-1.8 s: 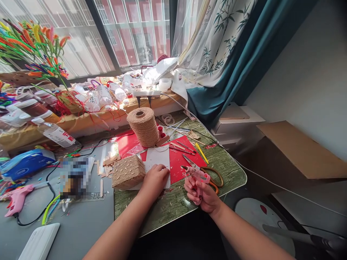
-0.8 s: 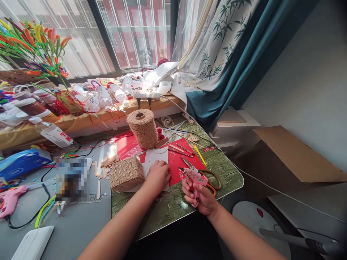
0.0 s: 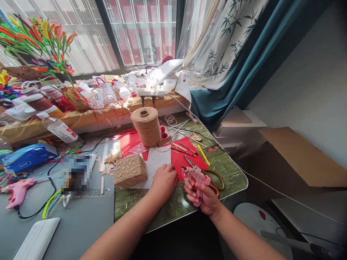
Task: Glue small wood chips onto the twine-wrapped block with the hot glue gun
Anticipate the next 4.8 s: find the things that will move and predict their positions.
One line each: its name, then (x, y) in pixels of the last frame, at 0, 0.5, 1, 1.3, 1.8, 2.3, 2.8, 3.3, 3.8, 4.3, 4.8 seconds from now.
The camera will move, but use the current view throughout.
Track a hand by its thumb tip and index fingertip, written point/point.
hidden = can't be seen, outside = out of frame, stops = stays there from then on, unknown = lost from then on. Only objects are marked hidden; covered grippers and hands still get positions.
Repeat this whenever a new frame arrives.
pink hot glue gun: (198, 177) (197, 176) (196, 177) (191, 181) (187, 186) (187, 185) (187, 186) (186, 185) (186, 185) (183, 188) (179, 190)
left hand: (176, 176)/(176, 178) (172, 178)/(173, 180) (161, 184)/(163, 183) (157, 183)/(158, 183) (159, 185)/(158, 186) (158, 184)/(159, 180) (158, 185)/(157, 182) (157, 183)/(158, 183) (157, 183)/(156, 182) (160, 185)/(160, 184) (159, 186)/(159, 183)
right hand: (196, 184)/(194, 187) (195, 184)/(194, 187) (193, 184)/(193, 187) (185, 190)/(185, 193) (182, 195)/(178, 189) (181, 196)/(178, 191) (181, 195)/(179, 194) (180, 195)/(178, 192) (181, 195)/(180, 194) (177, 199)/(173, 190) (173, 201)/(170, 193)

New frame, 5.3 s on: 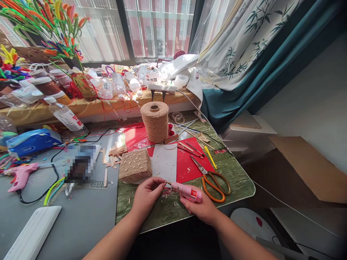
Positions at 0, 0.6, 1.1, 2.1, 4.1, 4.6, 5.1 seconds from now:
pink hot glue gun: (187, 191) (187, 191) (187, 191) (187, 191) hidden hidden (246, 160)
small wood chip: (166, 183) (165, 182) (166, 183) (166, 182) (165, 185) (154, 188) (126, 170)
left hand: (166, 183)/(164, 182) (165, 183)/(165, 182) (166, 184)/(164, 183) (166, 183)/(165, 182) (163, 186)/(167, 186) (149, 192)/(154, 190) (120, 176)/(127, 173)

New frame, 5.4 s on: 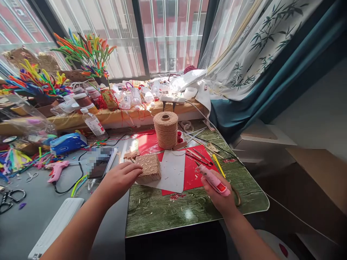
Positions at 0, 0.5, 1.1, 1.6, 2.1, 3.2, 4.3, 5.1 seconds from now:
pink hot glue gun: (214, 181) (205, 184) (202, 186) (198, 188) stops
twine-wrapped block: (148, 168) (148, 168) (148, 168) (148, 168) (146, 168) (124, 158) (142, 170) (131, 166)
left hand: (137, 175)/(142, 173) (139, 174)/(145, 175) (130, 173)/(139, 169) (135, 179)/(142, 174) (143, 180)/(136, 154) (105, 168)/(122, 155) (142, 182)/(132, 163) (128, 176)/(113, 157)
right hand: (203, 181)/(202, 173) (197, 183)/(195, 175) (194, 187)/(191, 177) (192, 189)/(188, 183) (192, 187)/(188, 178) (191, 189)/(189, 182) (190, 189)/(188, 185) (191, 188)/(191, 188)

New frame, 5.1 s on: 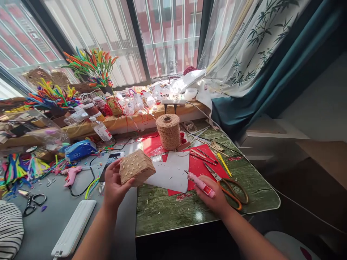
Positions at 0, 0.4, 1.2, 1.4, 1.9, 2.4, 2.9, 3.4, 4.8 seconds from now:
pink hot glue gun: (201, 185) (201, 184) (200, 184) (200, 183) (201, 183) (200, 184) (200, 192) (196, 199) (193, 201)
twine-wrapped block: (137, 168) (150, 179) stops
small wood chip: hidden hidden hidden hidden (145, 157) (172, 197) (174, 193) stops
left hand: (134, 178)/(120, 161) (146, 193)/(139, 167) (149, 164)/(153, 161) (150, 163)/(153, 163) (143, 152)/(143, 153) (170, 198)/(172, 198) (174, 196)/(174, 193) (173, 194)/(174, 191) (171, 195)/(173, 191)
right hand: (196, 187)/(195, 187) (196, 187)/(195, 186) (195, 186)/(196, 187) (195, 185)/(194, 185) (196, 185)/(196, 187) (195, 186)/(194, 186) (193, 193)/(191, 190) (193, 204)/(191, 201) (193, 205)/(196, 204)

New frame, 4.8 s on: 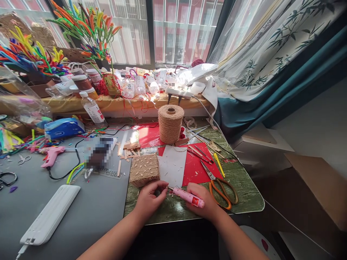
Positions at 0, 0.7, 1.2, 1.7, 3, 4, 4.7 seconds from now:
right hand: (188, 201)/(191, 201) (187, 200)/(190, 201) (188, 201)/(191, 200) (188, 200)/(191, 200) (188, 199)/(191, 200) (187, 199)/(191, 200) (188, 196)/(186, 194)

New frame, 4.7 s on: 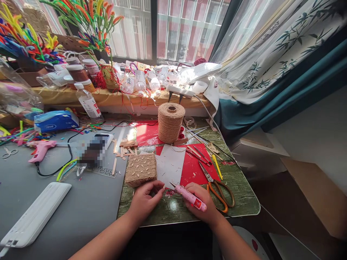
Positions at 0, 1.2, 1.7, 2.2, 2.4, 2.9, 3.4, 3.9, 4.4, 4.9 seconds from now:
pink hot glue gun: (190, 197) (212, 175) (210, 175) (211, 175) (210, 175) stops
small wood chip: (164, 188) (163, 192) (130, 167) (133, 164) (132, 166) hidden hidden hidden hidden hidden
left hand: (163, 189)/(163, 185) (157, 196)/(160, 192) (125, 171)/(129, 167) (126, 169)/(130, 170) (124, 170)/(128, 174) (119, 170)/(132, 170) (124, 189)/(138, 177) (126, 177)/(129, 170) (127, 181)/(133, 172) (104, 163)/(103, 164)
right hand: (186, 199)/(184, 196) (204, 175)/(201, 175) (202, 175)/(200, 174) (202, 176)/(200, 174) (202, 175)/(199, 175) stops

